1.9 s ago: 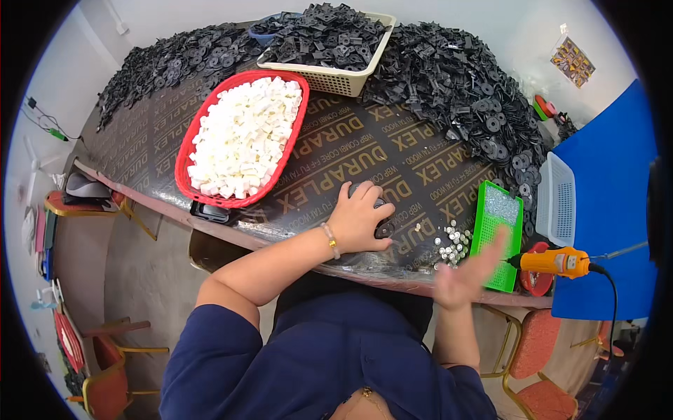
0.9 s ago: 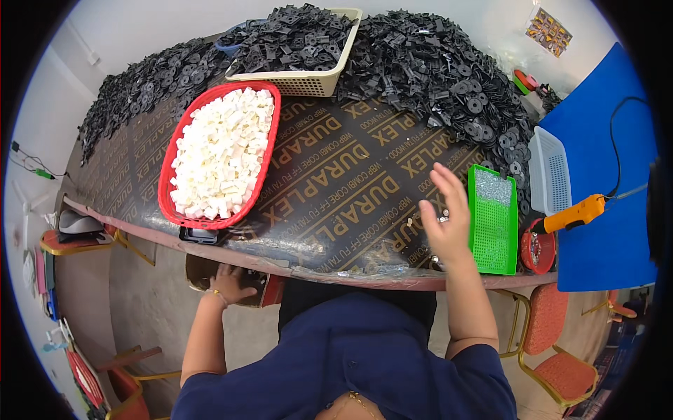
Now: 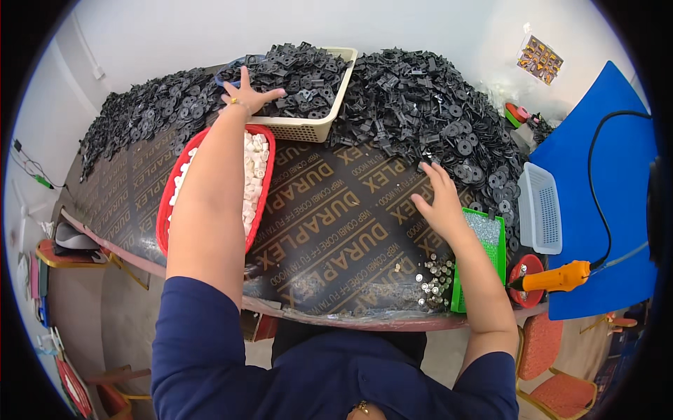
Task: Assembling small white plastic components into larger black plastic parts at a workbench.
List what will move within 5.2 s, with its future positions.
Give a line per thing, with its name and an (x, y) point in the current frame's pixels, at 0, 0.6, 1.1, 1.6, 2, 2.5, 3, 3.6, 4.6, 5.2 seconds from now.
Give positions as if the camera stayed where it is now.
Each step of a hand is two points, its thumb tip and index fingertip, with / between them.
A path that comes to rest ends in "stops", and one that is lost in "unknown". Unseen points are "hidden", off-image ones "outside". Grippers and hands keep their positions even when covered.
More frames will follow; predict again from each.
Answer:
handful of black plastic brackets: hidden hidden (263, 71) (375, 89) (427, 217) (428, 251) (428, 251) hidden hidden hidden
bunch of black plastic parts: hidden hidden hidden hidden (425, 158) (415, 173) (376, 199) (384, 199) hidden hidden
left hand: (284, 93)/(243, 67) (279, 103)/(270, 74) (273, 91)/(270, 64) (367, 120)/(384, 89) (416, 252)/(439, 227) (427, 272)/(432, 235) (346, 211)/(357, 188) (361, 229)/(370, 202) (373, 222)/(374, 196) (370, 220)/(382, 209)
right hand: (417, 198)/(427, 164) (415, 202)/(421, 170) (434, 195)/(441, 166) (434, 159)/(442, 127) (429, 169)/(424, 146) (425, 187)/(418, 158) (398, 209)/(377, 189) (407, 244)/(399, 238) (378, 232)/(383, 216) (381, 230)/(389, 208)

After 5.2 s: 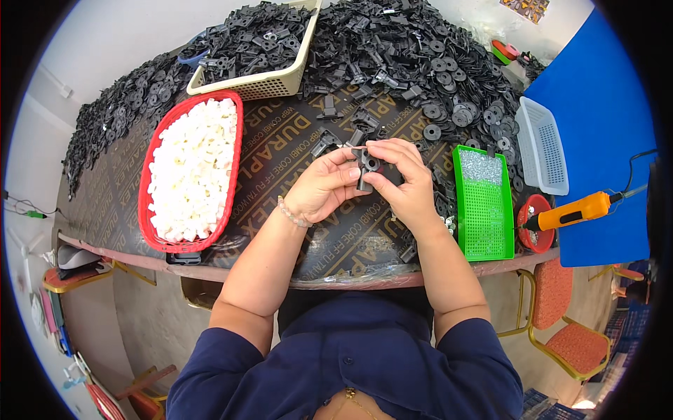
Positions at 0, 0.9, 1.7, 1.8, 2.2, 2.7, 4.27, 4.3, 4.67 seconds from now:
black plastic bracket: (365, 166) (372, 163) (345, 171) stops
black plastic bracket: hidden hidden (327, 142) (327, 143) (357, 162) (358, 155) (299, 128) (302, 127) (293, 119)
small white plastic cap: hidden hidden hidden hidden hidden hidden (199, 154) (201, 146) (317, 115)
left hand: (354, 168)/(365, 154) (362, 176)/(361, 163) (314, 151)/(330, 131) (315, 149)/(330, 126) (356, 171)/(356, 140) (349, 157)/(354, 137) (307, 125)/(297, 122) (305, 124)/(298, 123) (293, 127)/(284, 113)
right hand: (366, 177)/(371, 151) (378, 172)/(382, 160) (400, 211)/(398, 201) (392, 191)/(394, 182) (371, 177)/(373, 170) (365, 181)/(371, 151) (208, 159)/(199, 153) (211, 156)/(202, 149) (315, 119)/(313, 100)

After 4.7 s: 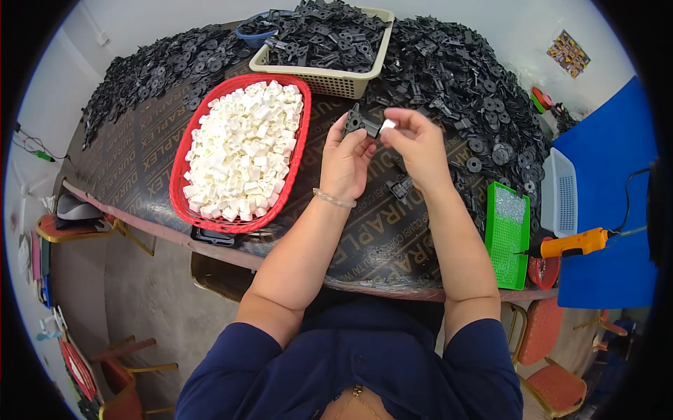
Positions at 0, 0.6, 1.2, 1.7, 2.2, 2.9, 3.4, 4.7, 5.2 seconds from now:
black plastic bracket: (360, 123) (384, 128) hidden hidden hidden hidden hidden (369, 150) (369, 150)
black plastic bracket: hidden hidden hidden (366, 140) (370, 140) (377, 141) (409, 178) (416, 179) (425, 185)
small white plastic cap: (388, 126) (395, 140) hidden hidden hidden hidden hidden (369, 164) (369, 164)
handful of white plastic caps: hidden hidden hidden (243, 147) (294, 94) (407, 224) (412, 225) stops
left hand: (361, 131)/(350, 115) (376, 137)/(363, 116) (358, 146)/(358, 131) (373, 145)/(368, 127) (373, 136)/(364, 118) (376, 143)/(377, 124) (409, 177)/(413, 163) (418, 186)/(413, 165) (426, 191)/(403, 152)
right hand: (386, 130)/(386, 111) (389, 148)/(383, 112) (292, 150)/(287, 97) (249, 181)/(234, 161) (281, 109)/(284, 93) (406, 237)/(405, 224) (414, 229)/(414, 216) (432, 195)/(432, 187) (446, 205)/(425, 171)

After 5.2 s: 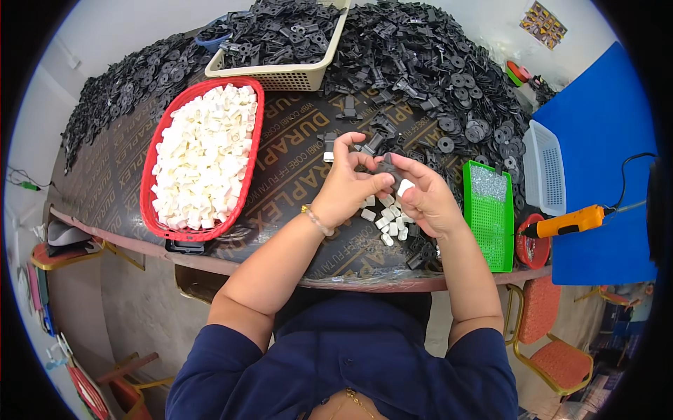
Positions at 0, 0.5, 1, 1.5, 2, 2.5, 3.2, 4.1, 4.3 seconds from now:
black plastic bracket: (389, 171) (380, 161) (326, 96) (275, 107) stops
black plastic bracket: hidden hidden hidden (356, 149) (338, 141) (338, 133) (323, 138) (373, 157) (376, 159)
small white plastic cap: (405, 188) (384, 183) (317, 105) (273, 122) stops
left hand: (389, 177)/(364, 139) (378, 157)/(360, 131) (345, 158)/(345, 139) (353, 158)/(349, 139) (345, 152)/(338, 126) (332, 130)/(330, 120) (315, 131)/(324, 120) (370, 157)/(377, 142) (367, 158)/(372, 148)
right hand: (409, 190)/(389, 156) (379, 186)/(375, 142) (309, 111)/(321, 93) (377, 170)/(371, 163) (388, 194)/(395, 184) (421, 105)/(424, 92) (408, 154)/(411, 144) (388, 171)/(392, 142) (391, 174)/(403, 148)

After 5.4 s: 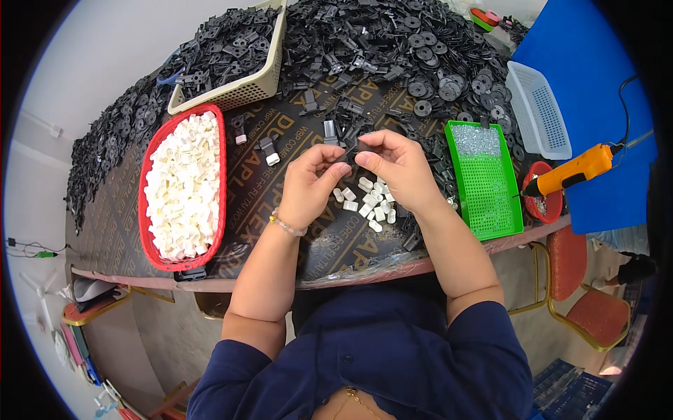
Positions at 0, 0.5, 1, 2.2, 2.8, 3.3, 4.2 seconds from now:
black plastic bracket: (352, 155) (311, 141) (322, 146) hidden (254, 195) stops
black plastic bracket: hidden hidden hidden hidden (351, 142) (314, 143) (296, 135)
small white plastic cap: hidden (338, 187) (350, 163) hidden (268, 192) stops
left hand: (345, 167)/(344, 155) (311, 143)/(291, 118) (330, 150)/(315, 132) (226, 141)/(211, 121) (354, 166)/(343, 129) (312, 137)/(321, 131) (282, 129)/(290, 121)
right hand: (356, 160)/(356, 144) (339, 197)/(331, 185) (346, 169)/(346, 154) (271, 170)/(267, 121) (370, 152)/(367, 145) (369, 168)/(362, 156) (389, 146)/(391, 137)

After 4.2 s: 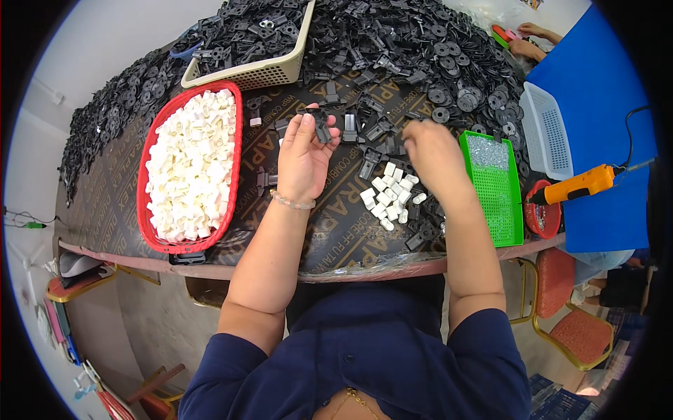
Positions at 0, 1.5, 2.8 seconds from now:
black plastic bracket: (319, 124) (352, 141) (342, 117)
left hand: (306, 116)/(314, 109) (342, 134)/(349, 125) (341, 135)/(339, 128)
right hand: (407, 147)/(410, 139) (383, 149)/(385, 115) (366, 176)/(379, 161)

